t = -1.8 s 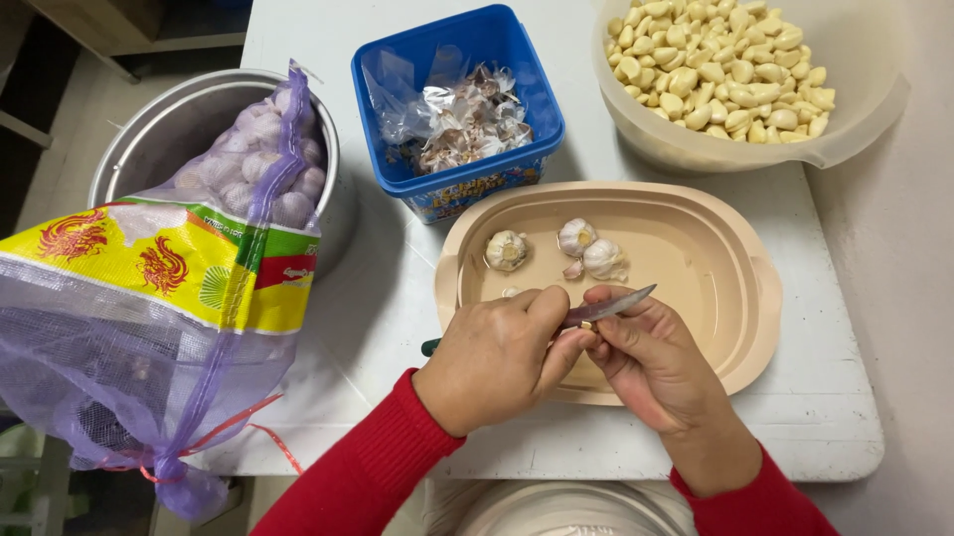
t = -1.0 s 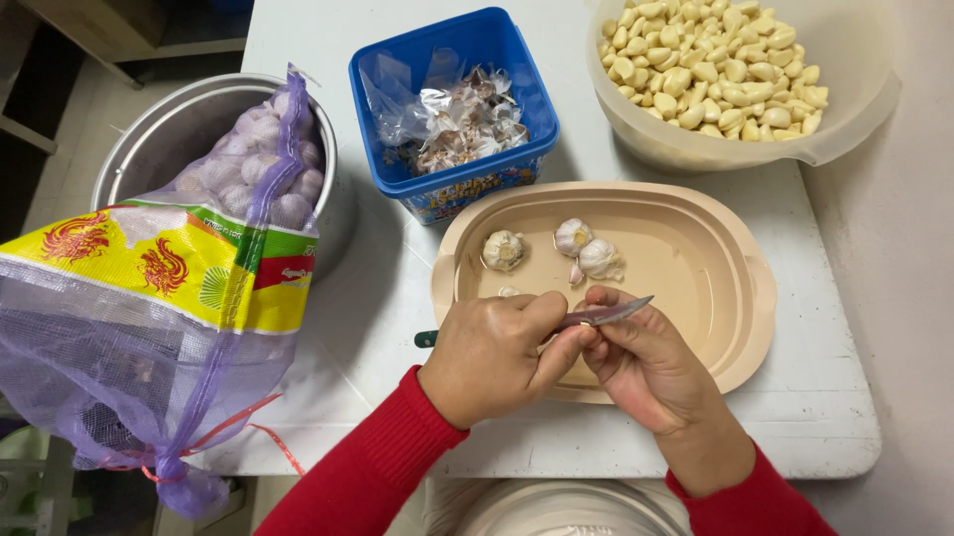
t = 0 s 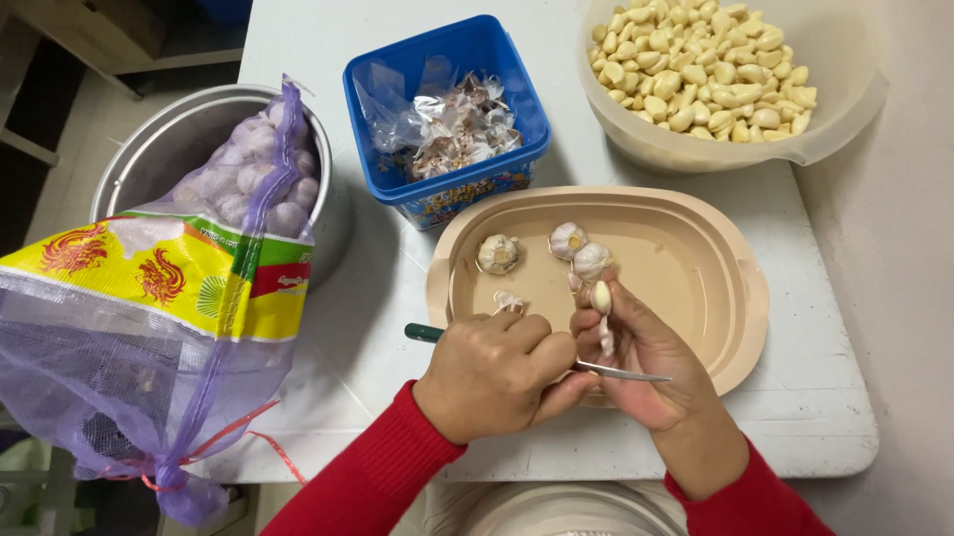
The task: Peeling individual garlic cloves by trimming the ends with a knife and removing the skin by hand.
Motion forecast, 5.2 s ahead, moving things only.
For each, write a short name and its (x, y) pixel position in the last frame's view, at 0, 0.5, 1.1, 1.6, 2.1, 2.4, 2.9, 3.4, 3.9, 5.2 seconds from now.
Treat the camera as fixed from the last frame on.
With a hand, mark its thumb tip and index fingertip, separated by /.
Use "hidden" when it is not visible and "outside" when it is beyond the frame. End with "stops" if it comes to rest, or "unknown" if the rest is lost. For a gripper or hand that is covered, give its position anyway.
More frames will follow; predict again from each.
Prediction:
green-handled paring knife: (575, 365) (433, 130) (423, 133) (535, 303) (499, 326) (516, 336) (536, 342) (505, 341) (511, 342) (503, 337)
garlic clove: (601, 298) (595, 289) (585, 282) (570, 298) (559, 317) (566, 318) (572, 325) (567, 322) (554, 333) (565, 331)
left hand: (594, 374)/(549, 361) (453, 141)/(426, 152) (416, 156)/(418, 128) (543, 315)/(554, 299) (539, 336)/(539, 333) (534, 338)/(534, 346) (532, 345)/(537, 347) (531, 343)/(541, 338) (530, 340)/(525, 351) (525, 340)/(532, 341)
right hand: (608, 286)/(606, 281) (609, 285)/(602, 267) (606, 285)/(591, 264) (587, 304)/(581, 279) (576, 321)/(570, 298) (563, 327)/(565, 295) (566, 330)/(566, 299) (567, 336)/(566, 301) (547, 350)/(548, 312) (558, 340)/(554, 310)

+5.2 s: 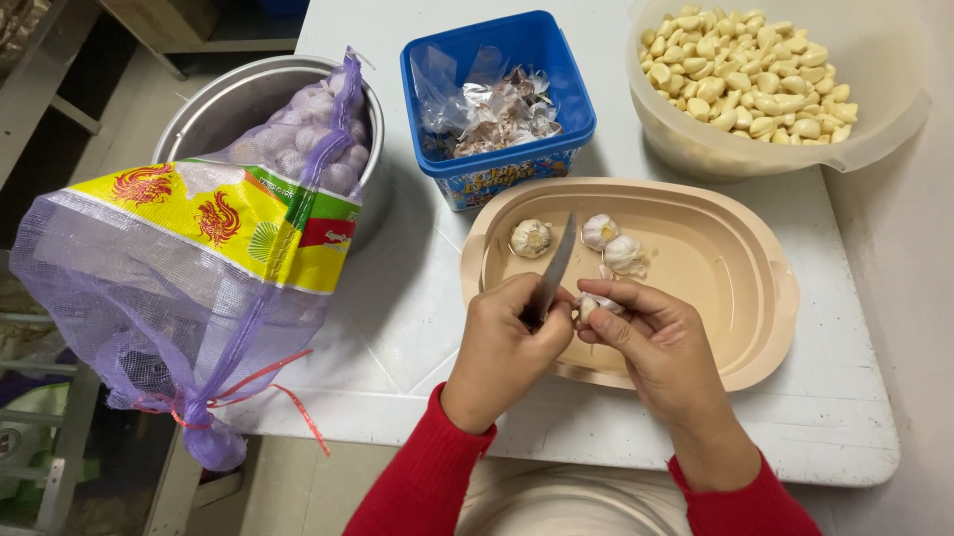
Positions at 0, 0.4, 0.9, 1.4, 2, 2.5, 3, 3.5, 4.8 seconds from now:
green-handled paring knife: (538, 302) (544, 310) (558, 295) (584, 331) (579, 328) (573, 323) (582, 331) stops
garlic clove: (596, 307) (591, 306) (606, 295) (600, 295) (605, 297) (605, 298) (606, 297) (612, 296) (620, 294)
left hand: (560, 307)/(567, 308) (560, 309)/(559, 321) (553, 309)/(569, 258) (581, 349)/(581, 281) (583, 340)/(597, 291) (571, 334)/(590, 292) (584, 344)/(591, 286) (586, 343)/(594, 287) (585, 340)/(602, 294)
right hand: (589, 313)/(586, 287) (579, 316)/(582, 286) (605, 306)/(600, 276) (598, 309)/(604, 277) (596, 317)/(602, 286) (593, 318)/(601, 287) (607, 307)/(601, 281) (611, 307)/(601, 281) (612, 307)/(611, 285)

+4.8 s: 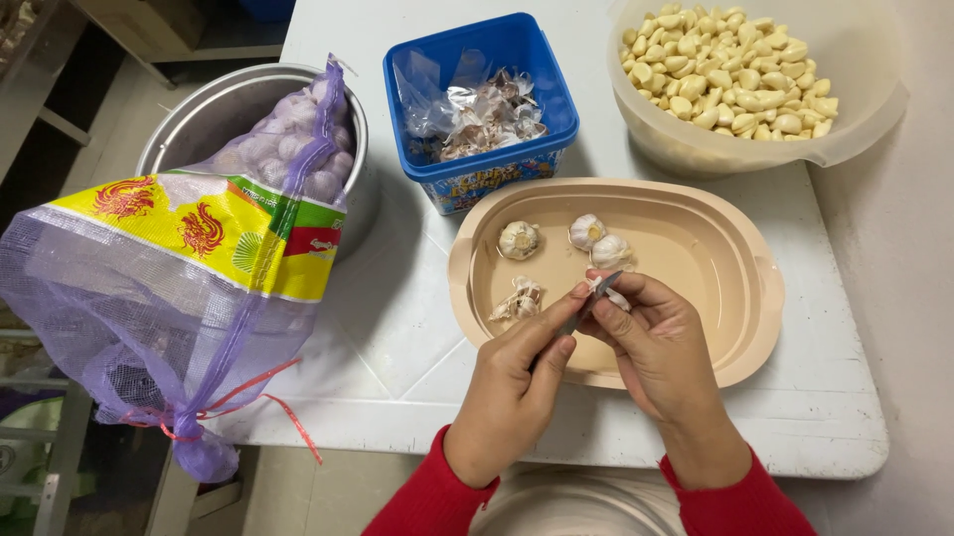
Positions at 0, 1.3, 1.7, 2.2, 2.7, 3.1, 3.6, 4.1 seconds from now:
green-handled paring knife: (569, 325) (554, 329) (559, 331) (557, 330) (558, 331) (551, 330) (549, 339) (519, 322)
garlic clove: (607, 292) (592, 297) (586, 299) (587, 301) (585, 298) (585, 297) (581, 299) (604, 284)
left hand: (570, 340)/(586, 293) (550, 333)/(571, 291) (558, 335)/(575, 284) (554, 335)/(570, 287) (559, 341)/(574, 287) (549, 334)/(568, 293) (544, 338)/(565, 295) (524, 310)/(540, 258)
right hand: (599, 305)/(597, 283) (597, 309)/(590, 276) (590, 309)/(592, 282) (587, 315)/(589, 282) (582, 312)/(580, 270) (590, 308)/(594, 272) (589, 304)/(580, 283) (620, 280)/(596, 268)

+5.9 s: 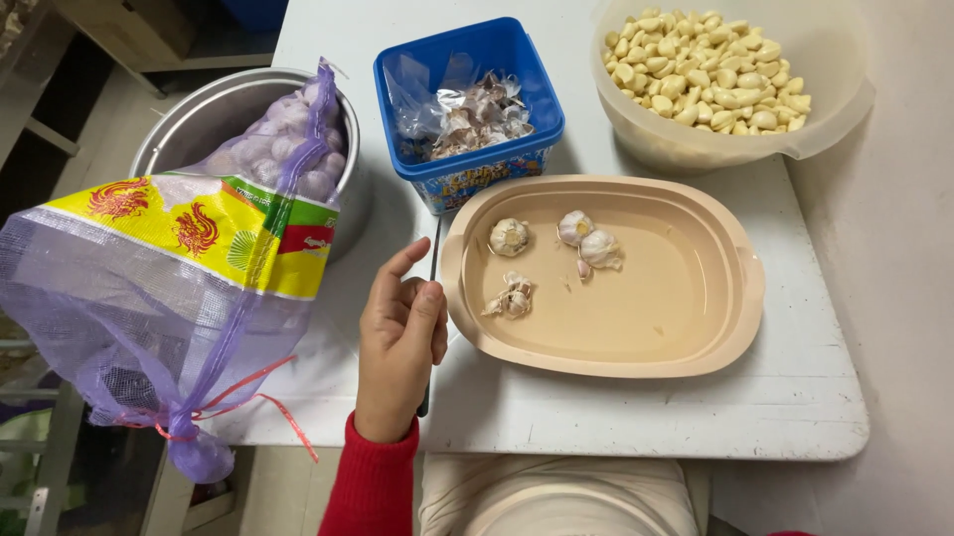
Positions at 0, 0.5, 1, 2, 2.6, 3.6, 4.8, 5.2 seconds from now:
green-handled paring knife: (432, 283) (437, 303) (421, 309) (520, 304) (555, 332) (551, 326) (562, 320) (558, 316)
small pinkish garlic clove: (584, 270) (584, 270) (584, 270) (576, 287) (578, 295) stops
left hand: (428, 286)/(426, 246) (436, 309)/(433, 263) (424, 326)/(420, 265) (514, 314)/(517, 261) (556, 342)/(563, 296) (557, 334)/(564, 295) (567, 331)/(574, 300) (560, 325)/(567, 298)

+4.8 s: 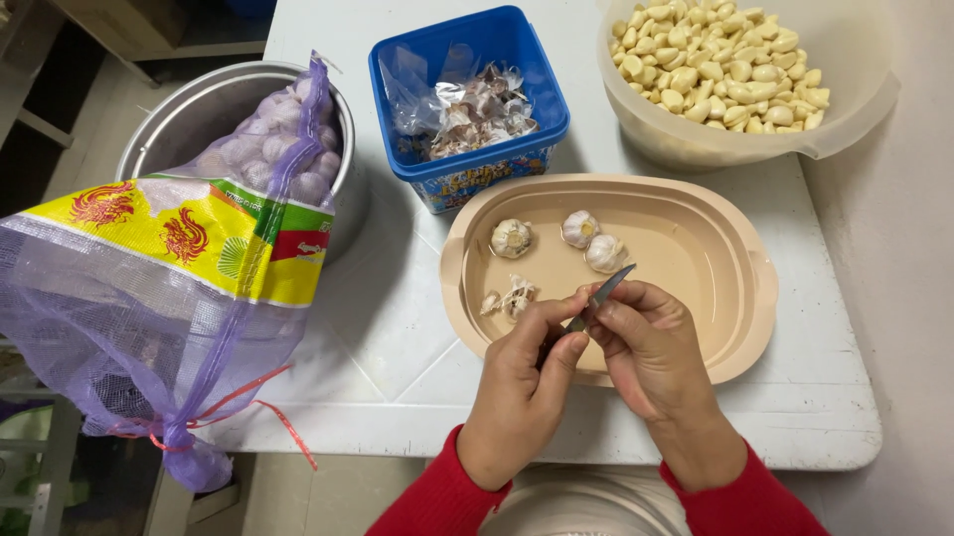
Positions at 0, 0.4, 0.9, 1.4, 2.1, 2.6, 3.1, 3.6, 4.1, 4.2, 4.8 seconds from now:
green-handled paring knife: (572, 326) (569, 321) (559, 322) (564, 324) (500, 221) (433, 133) (579, 320) (581, 325) (577, 319) (572, 321) (557, 328)
small pinkish garlic clove: (592, 302) (584, 303) (580, 304) (590, 318) (589, 307) (600, 283) (600, 283) (603, 286) (599, 285) (598, 287) (598, 295)
left hand: (578, 338)/(585, 305) (571, 332)/(578, 303) (556, 326)/(569, 307) (562, 333)/(574, 315) (501, 228)/(505, 196) (450, 143)/(453, 109) (586, 331)/(593, 269) (589, 338)/(598, 283) (578, 334)/(590, 285) (573, 332)/(589, 284) (551, 330)/(575, 287)
right hand: (599, 308)/(599, 291) (595, 310)/(595, 291) (597, 310)/(591, 288) (606, 310)/(597, 298) (602, 317)/(596, 274) (611, 295)/(602, 263) (611, 299)/(607, 268) (606, 304)/(609, 272) (601, 307)/(607, 275) stops

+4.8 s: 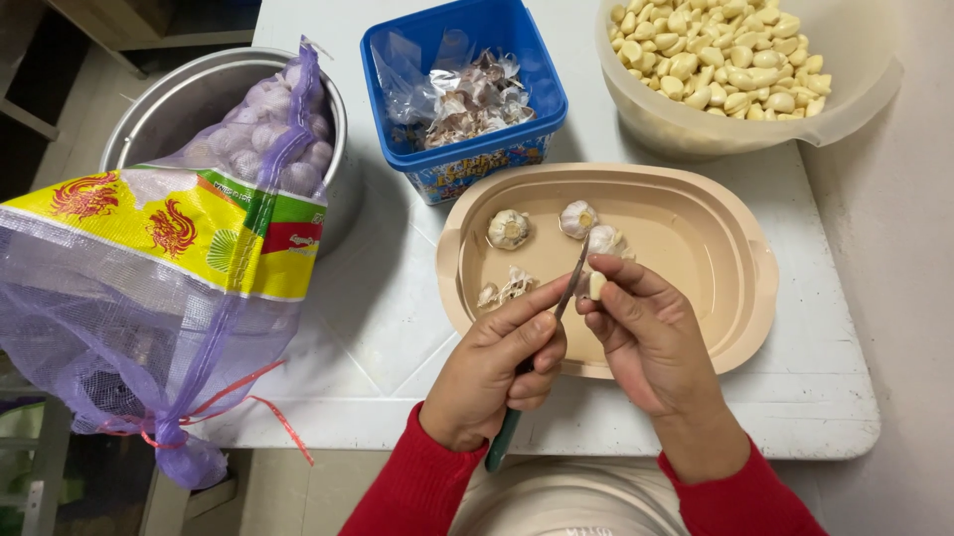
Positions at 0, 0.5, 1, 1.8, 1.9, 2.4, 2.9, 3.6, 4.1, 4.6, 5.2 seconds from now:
green-handled paring knife: (555, 319) (563, 319) (549, 319) (555, 335) (555, 334) (549, 301) (423, 118) (567, 313) (563, 307) (579, 302) (563, 299)
small pinkish garlic clove: (596, 284) (581, 283) (582, 281) (600, 274) (601, 274) (597, 275) (601, 264) (605, 268) (604, 267) stops
left hand: (548, 320)/(573, 276) (563, 325)/(572, 264) (550, 321)/(567, 274) (554, 332)/(571, 289) (552, 332)/(569, 289) (556, 311)/(567, 261) (424, 125)/(424, 90) (579, 322)/(599, 263) (577, 316)/(596, 262) (569, 316)/(596, 266) (567, 310)/(588, 266)
right hand: (605, 294)/(598, 265) (585, 304)/(591, 269) (588, 298)/(587, 266) (614, 272)/(601, 261) (614, 270)/(601, 260) (611, 271)/(597, 253) (617, 266)/(606, 249) (613, 281)/(613, 254) (611, 278)/(611, 254) (612, 281)/(609, 254) (600, 282)/(598, 256)

